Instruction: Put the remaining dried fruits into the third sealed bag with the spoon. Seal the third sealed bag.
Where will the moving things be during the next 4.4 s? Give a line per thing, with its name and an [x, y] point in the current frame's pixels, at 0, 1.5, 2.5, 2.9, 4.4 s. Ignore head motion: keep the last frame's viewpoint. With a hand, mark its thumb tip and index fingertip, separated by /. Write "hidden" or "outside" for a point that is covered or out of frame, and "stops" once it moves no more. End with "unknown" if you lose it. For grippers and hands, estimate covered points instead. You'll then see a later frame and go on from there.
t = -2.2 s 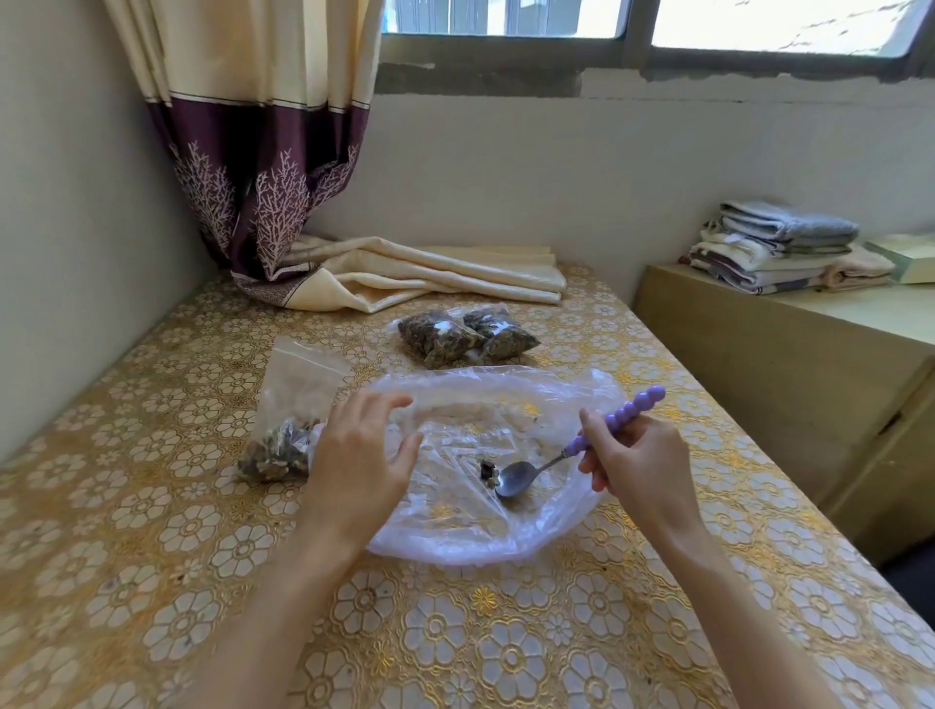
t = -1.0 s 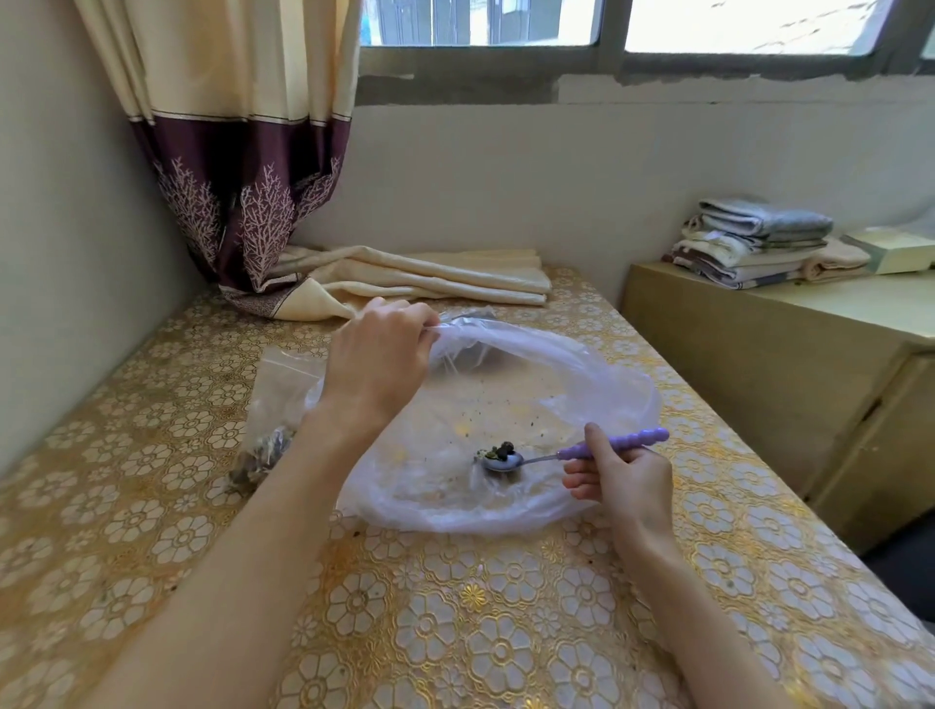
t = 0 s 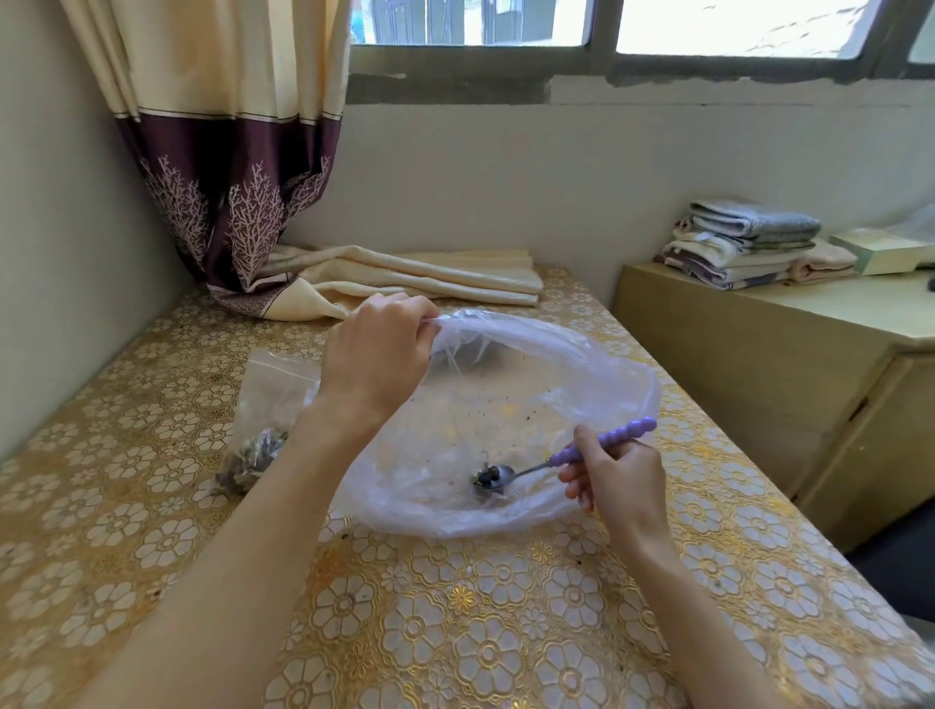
metal spoon with purple handle: [565, 455] [546, 409] [320, 324] [300, 341] [550, 428]
large translucent plastic bag: [482, 424] [432, 408] stops
half-filled zip bag of dried fruit: [264, 428] [264, 428] [215, 426] [209, 432] [397, 473]
left hand: [434, 310]/[433, 308] [309, 371]/[240, 311] [295, 462]/[255, 407] [293, 456]/[246, 400] [436, 437]/[427, 413]
right hand: [580, 427]/[558, 465] [571, 387]/[543, 411] [378, 306]/[351, 330] [364, 334]/[340, 336] [410, 457]/[429, 420]

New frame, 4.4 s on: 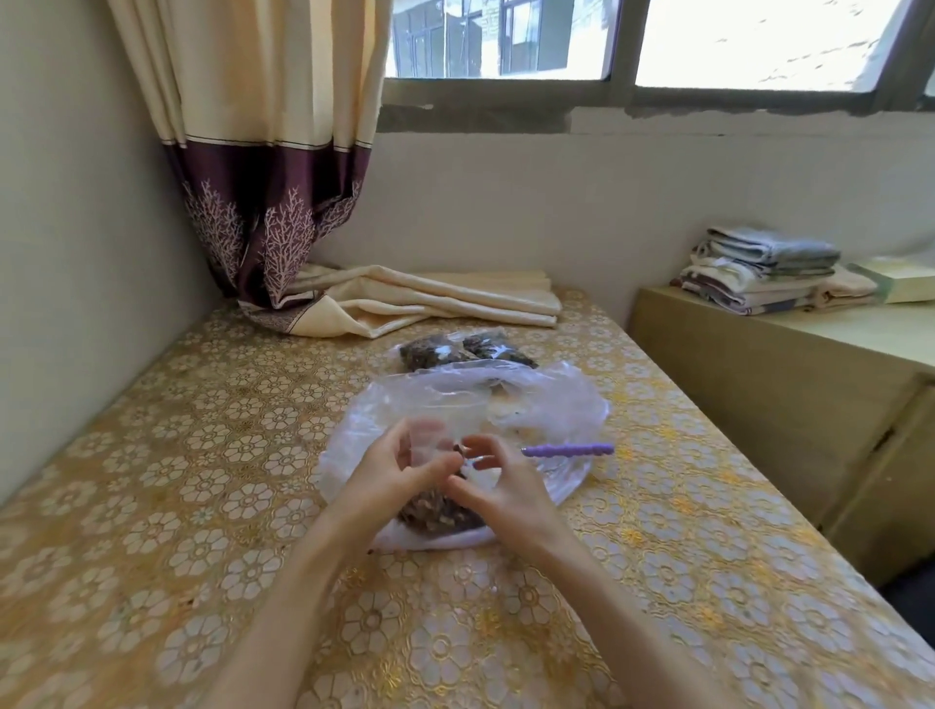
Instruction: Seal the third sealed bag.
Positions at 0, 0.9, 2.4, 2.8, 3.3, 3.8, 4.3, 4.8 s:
half-filled zip bag of dried fruit: [435, 490] [434, 478] [447, 488] [447, 472] [452, 474] [456, 475] [455, 480] [454, 485]
left hand: [465, 455]/[454, 432] [429, 451]/[430, 436] [427, 422]/[445, 430] [417, 410]/[441, 416] [417, 419]/[424, 424] [427, 421]/[434, 424] [439, 429]/[445, 426] [449, 444]/[459, 440]
right hand: [437, 474]/[454, 439] [452, 466]/[464, 430] [479, 432]/[464, 431] [504, 415]/[475, 423] [497, 415]/[484, 413] [482, 423]/[480, 426] [469, 433]/[474, 435] [457, 440]/[459, 443]

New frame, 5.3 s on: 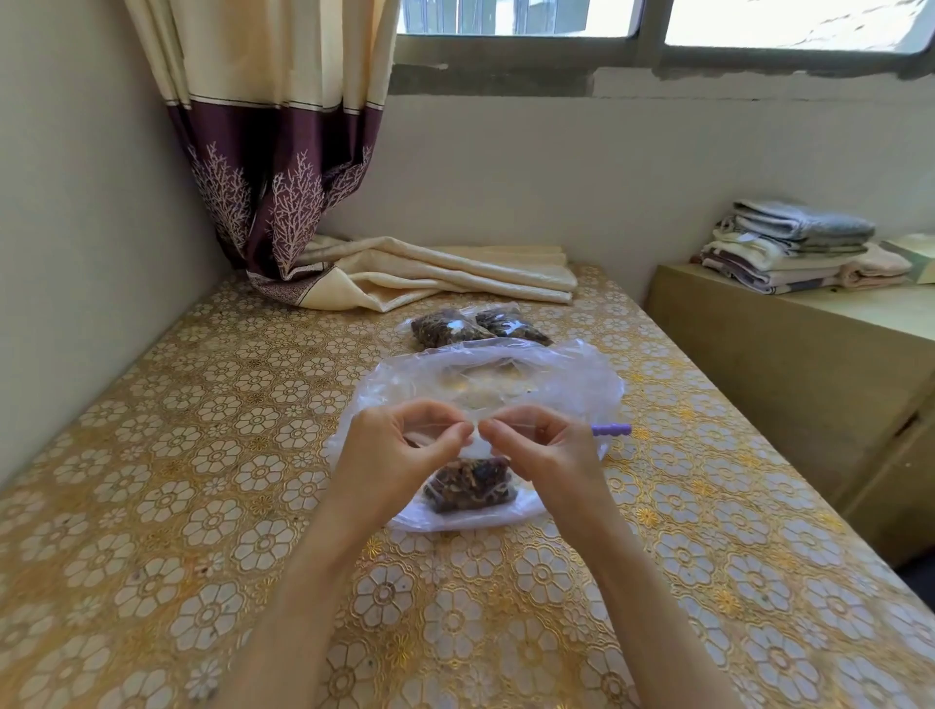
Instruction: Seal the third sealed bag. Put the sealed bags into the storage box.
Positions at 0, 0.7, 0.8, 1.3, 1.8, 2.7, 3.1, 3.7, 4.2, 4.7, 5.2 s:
half-filled zip bag of dried fruit: [470, 463] [472, 458] [472, 456] [358, 370] [281, 378] [288, 384] [348, 367] [894, 459] hidden hidden hidden
full zip bag of dried fruit: [447, 327] [447, 327] [447, 327] [447, 327] [434, 329] [483, 257] [807, 258] hidden hidden hidden hidden
left hand: [472, 429]/[475, 427] [432, 416]/[413, 418] [444, 430]/[431, 414] [366, 380]/[384, 380] [271, 387]/[291, 394] [260, 387]/[284, 391] [311, 359]/[340, 373] [823, 412]/[862, 440] unknown
right hand: [475, 428]/[475, 429] [518, 410]/[513, 414] [529, 405]/[518, 407] [524, 363]/[500, 365] [440, 317]/[451, 303] [484, 281]/[488, 257] [779, 315]/[792, 280] unknown

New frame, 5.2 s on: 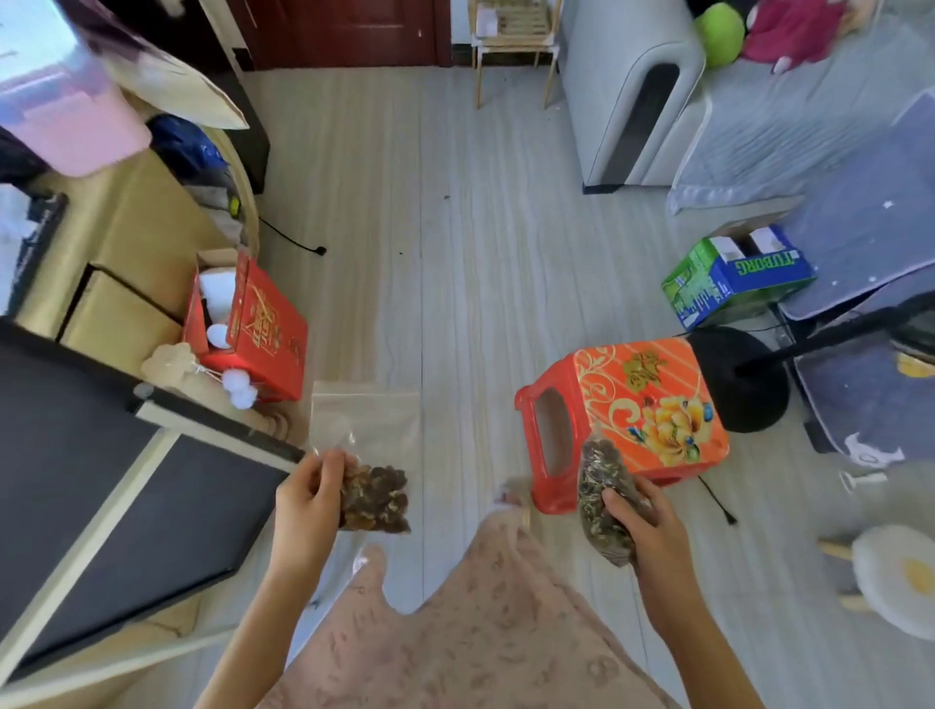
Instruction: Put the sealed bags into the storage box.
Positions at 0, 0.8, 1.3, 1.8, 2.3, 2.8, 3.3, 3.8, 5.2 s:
half-filled zip bag of dried fruit: [365, 460] [433, 171] outside outside outside outside outside outside hidden
full zip bag of dried fruit: [609, 500] [602, 139] [595, 2] outside outside outside outside outside outside
left hand: [337, 451]/[354, 479] [414, 170]/[429, 177] outside/[464, 0] outside outside outside outside outside outside
right hand: [600, 494]/[613, 467] [596, 148]/[602, 140] [591, 12]/[597, 10] outside outside outside outside outside outside

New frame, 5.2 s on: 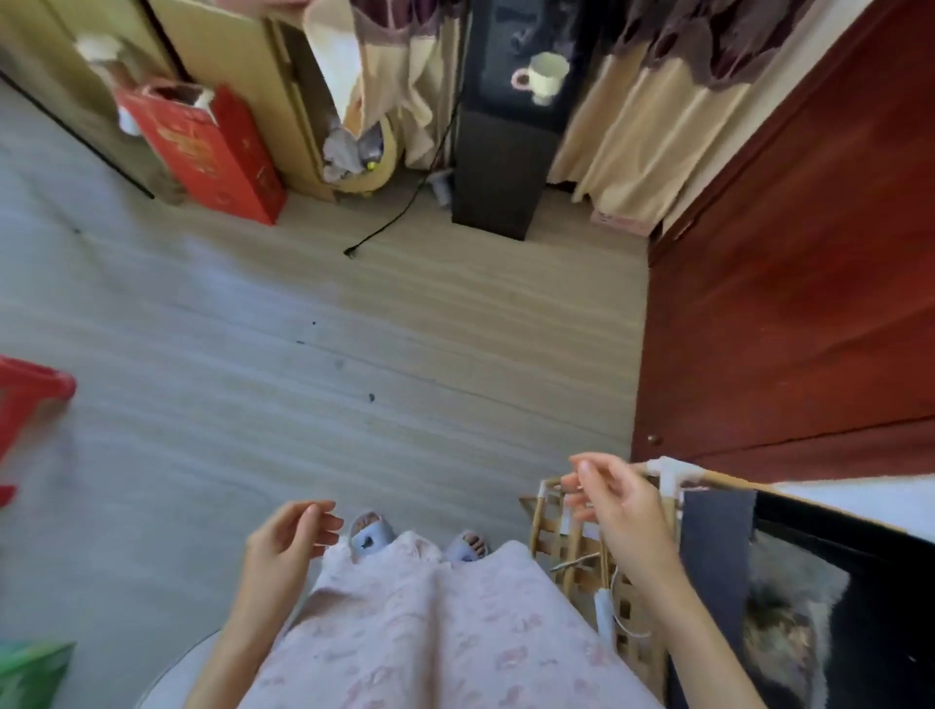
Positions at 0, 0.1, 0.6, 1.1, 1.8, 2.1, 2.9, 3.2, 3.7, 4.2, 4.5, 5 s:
left hand: [314, 507]/[337, 507] [251, 526]/[275, 522] [7, 532]/[23, 520] outside outside outside outside outside outside outside outside outside
right hand: [579, 465]/[565, 464] [515, 446]/[504, 450] [261, 360]/[250, 371] [70, 226]/[57, 236] outside outside outside outside outside outside outside outside

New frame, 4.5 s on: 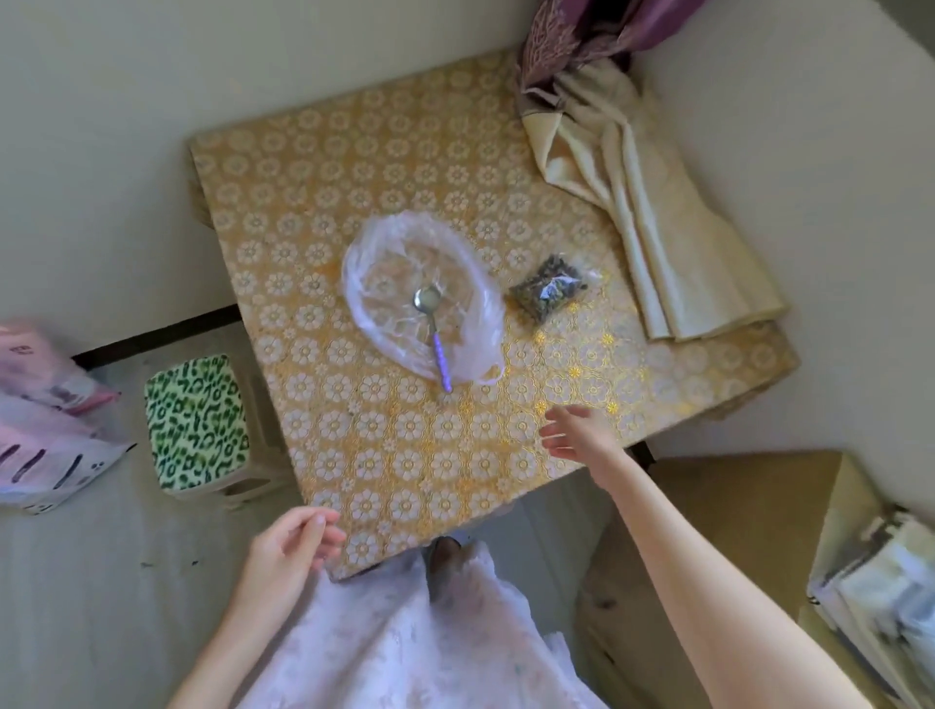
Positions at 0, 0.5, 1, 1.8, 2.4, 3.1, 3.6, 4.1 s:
full zip bag of dried fruit: [551, 288] [552, 288] [547, 339] outside outside outside hidden hidden
left hand: [320, 520]/[341, 523] [337, 466]/[354, 459] [319, 450]/[336, 444] [362, 540]/[364, 558] outside outside unknown
right hand: [553, 407]/[544, 417] [543, 271]/[557, 301] [534, 336]/[539, 343] outside outside outside unknown

